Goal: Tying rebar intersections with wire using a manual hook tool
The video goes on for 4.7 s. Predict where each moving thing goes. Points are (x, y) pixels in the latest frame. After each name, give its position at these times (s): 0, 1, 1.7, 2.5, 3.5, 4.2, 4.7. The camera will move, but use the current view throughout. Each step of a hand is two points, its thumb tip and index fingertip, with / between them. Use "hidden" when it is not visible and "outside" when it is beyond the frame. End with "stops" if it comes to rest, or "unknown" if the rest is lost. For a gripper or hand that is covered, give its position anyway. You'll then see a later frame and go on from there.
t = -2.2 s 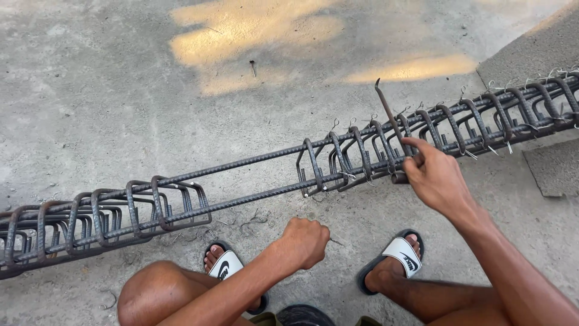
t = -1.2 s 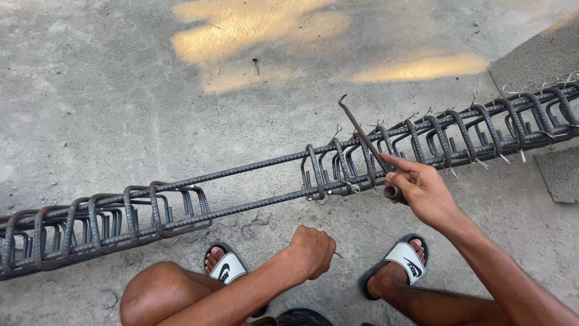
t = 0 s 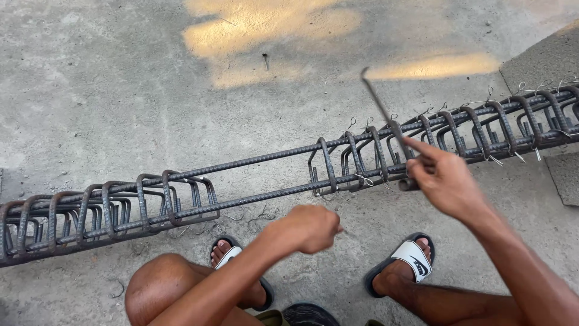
T-handled metal hook tool: (391, 125) (405, 127) stops
short piece of tie wire: (345, 231) (316, 153) (313, 152) (338, 162) (347, 170) (364, 177) (367, 162)
left hand: (334, 232)/(311, 245) (316, 162)/(302, 173) (308, 169)/(307, 171) (329, 165)/(326, 175) (339, 156)/(325, 186) (360, 173)/(340, 198) (366, 154)/(341, 177)
right hand: (413, 162)/(402, 139) (417, 174)/(422, 142) (411, 181)/(414, 151) (351, 169)/(344, 157) (357, 172)/(364, 171) (367, 189)/(373, 183) (376, 156)/(379, 150)

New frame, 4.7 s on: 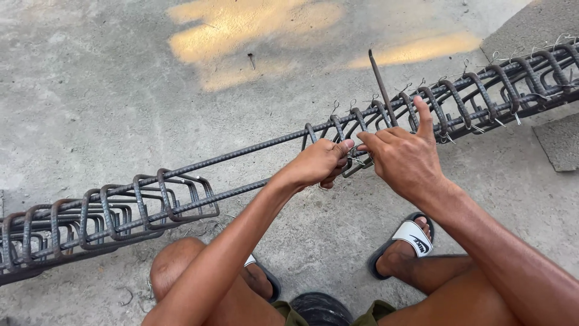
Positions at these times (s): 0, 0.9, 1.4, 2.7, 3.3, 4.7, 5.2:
short piece of tie wire: (356, 148) (295, 99) (305, 133) (304, 126) (311, 128) (332, 126) (334, 121)
left hand: (353, 139)/(331, 163) (294, 99)/(289, 109) (302, 125)/(297, 133) (299, 121)/(297, 127) (306, 125)/(301, 129) (337, 132)/(311, 125) (331, 124)/(315, 118)
right hand: (364, 141)/(367, 135) (373, 138)/(379, 140) (338, 141)/(344, 140) (333, 139)/(338, 138) (336, 138)/(340, 138) (337, 123)/(330, 116) (394, 123)/(396, 114)

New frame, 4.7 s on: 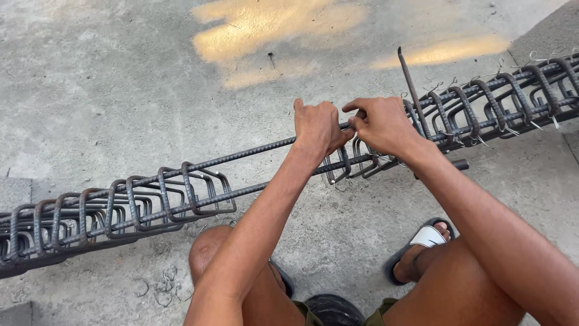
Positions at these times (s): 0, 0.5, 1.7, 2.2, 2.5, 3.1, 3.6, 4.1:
T-handled metal hook tool: (419, 110) (415, 106) (411, 159) (385, 164) (381, 166) (376, 163) (381, 151) (391, 153)
short piece of tie wire: (348, 125) (350, 119) (343, 115) (346, 111) (344, 110) (340, 111) (333, 111) (343, 111)
left hand: (353, 131)/(326, 123) (348, 123)/(330, 116) (342, 111)/(332, 110) (357, 114)/(342, 121) (355, 113)/(339, 117) (350, 115)/(334, 119) (349, 118)/(330, 118) (353, 113)/(345, 122)
right hand: (353, 121)/(346, 114) (413, 123)/(415, 114) (466, 199)/(468, 178) (428, 243)/(413, 184) (424, 233)/(406, 189) (419, 215)/(407, 184) (426, 189)/(406, 157) (427, 195)/(417, 162)

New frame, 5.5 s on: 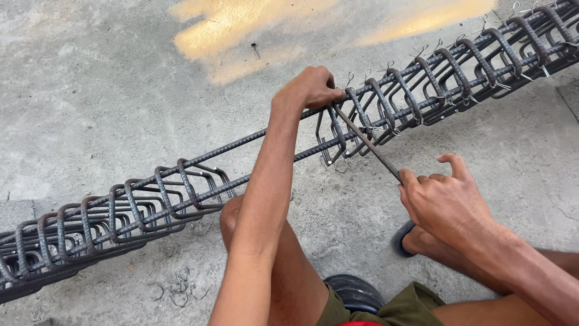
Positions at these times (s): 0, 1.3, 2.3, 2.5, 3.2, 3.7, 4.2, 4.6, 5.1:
T-handled metal hook tool: (373, 149) (366, 154) (393, 148) (395, 144) (418, 117) (392, 123) (361, 121) (361, 114) (364, 111)
left hand: (345, 95)/(331, 100) (331, 91)/(329, 91) (336, 88)/(324, 96) (342, 81)/(323, 98) (333, 105)/(321, 103) (325, 103)/(323, 97) (333, 97)/(326, 98) stops
right hand: (405, 188)/(412, 180) (392, 190)/(379, 189) (424, 178)/(442, 189) (432, 179)/(443, 177) (452, 161)/(463, 169) (419, 160)/(425, 163) (385, 159)/(382, 159) (388, 144)/(378, 144) (388, 142)/(380, 137)

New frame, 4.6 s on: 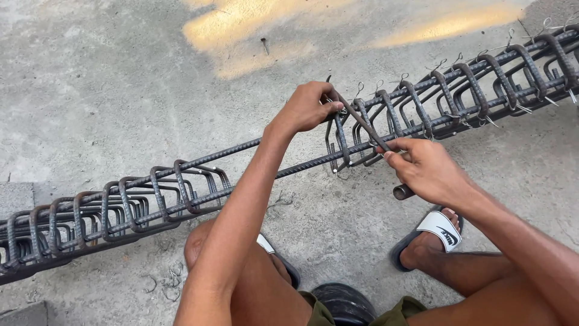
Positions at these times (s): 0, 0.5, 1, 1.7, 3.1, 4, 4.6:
T-handled metal hook tool: (366, 127) (369, 124) (362, 134) (363, 123) (340, 158) (337, 154) (354, 149)
short piece of tie wire: (341, 110) (337, 109) (331, 114) (324, 117) (331, 109) stops
left hand: (339, 107)/(337, 105) (338, 105)/(337, 109) (324, 117)/(323, 114) (320, 115)/(320, 112) (289, 107)/(283, 111) (292, 108)/(287, 112) (182, 251)/(197, 249)
right hand: (390, 160)/(381, 158) (391, 159)/(384, 152) (391, 165)/(376, 144) (380, 154)/(371, 134) (359, 202)/(351, 181) (355, 197)/(348, 175) (371, 186)/(367, 166)

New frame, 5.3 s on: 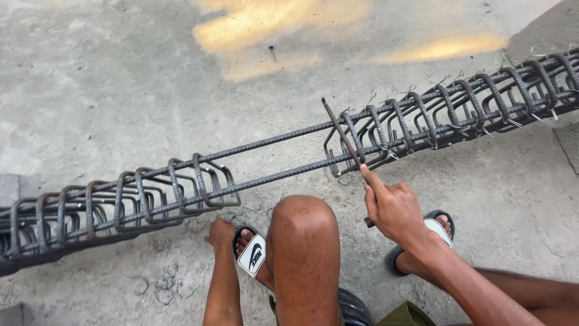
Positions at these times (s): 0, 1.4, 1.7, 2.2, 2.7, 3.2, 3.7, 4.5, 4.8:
T-handled metal hook tool: (351, 149) (411, 111) stops
short piece of tie wire: hidden (276, 141) (365, 114) (367, 144) (382, 156) (387, 155) (375, 175) (392, 185) (402, 224)
left hand: (227, 221)/(226, 224) (292, 145)/(286, 160) (367, 119)/(358, 127) (364, 145)/(362, 144) (387, 154)/(377, 182) (392, 159)/(377, 182) (368, 180)/(353, 199) (385, 180)/(358, 198) (394, 219)/(367, 239)
right hand: (367, 188)/(358, 170) (429, 142)/(429, 135) (438, 108)/(426, 103) (374, 155)/(365, 159) (378, 171)/(386, 175) (389, 162)/(383, 163) (399, 170)/(392, 171) (399, 195)/(398, 210) (409, 234)/(435, 247)

